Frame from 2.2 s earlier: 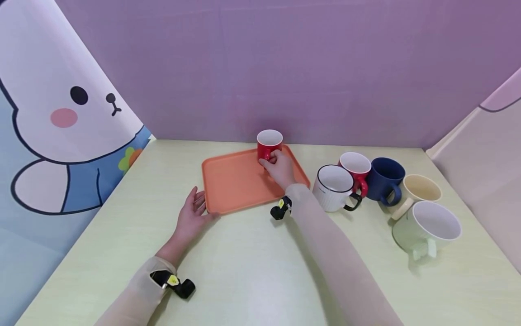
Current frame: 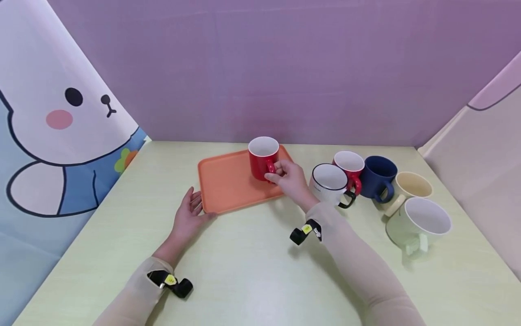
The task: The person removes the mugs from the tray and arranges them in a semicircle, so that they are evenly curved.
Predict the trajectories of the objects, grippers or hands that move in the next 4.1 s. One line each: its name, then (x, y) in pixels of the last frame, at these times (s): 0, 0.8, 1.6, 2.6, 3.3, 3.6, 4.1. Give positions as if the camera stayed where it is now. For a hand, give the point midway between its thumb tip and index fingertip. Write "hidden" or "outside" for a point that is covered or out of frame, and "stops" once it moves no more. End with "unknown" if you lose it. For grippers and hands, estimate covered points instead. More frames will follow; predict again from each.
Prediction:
red mug with white interior: (264, 158) (278, 180) (314, 201) (361, 224) (386, 237) (391, 240) (394, 242)
right hand: (267, 173) (286, 202) (323, 229) (370, 258) (391, 268) (394, 269) (399, 272)

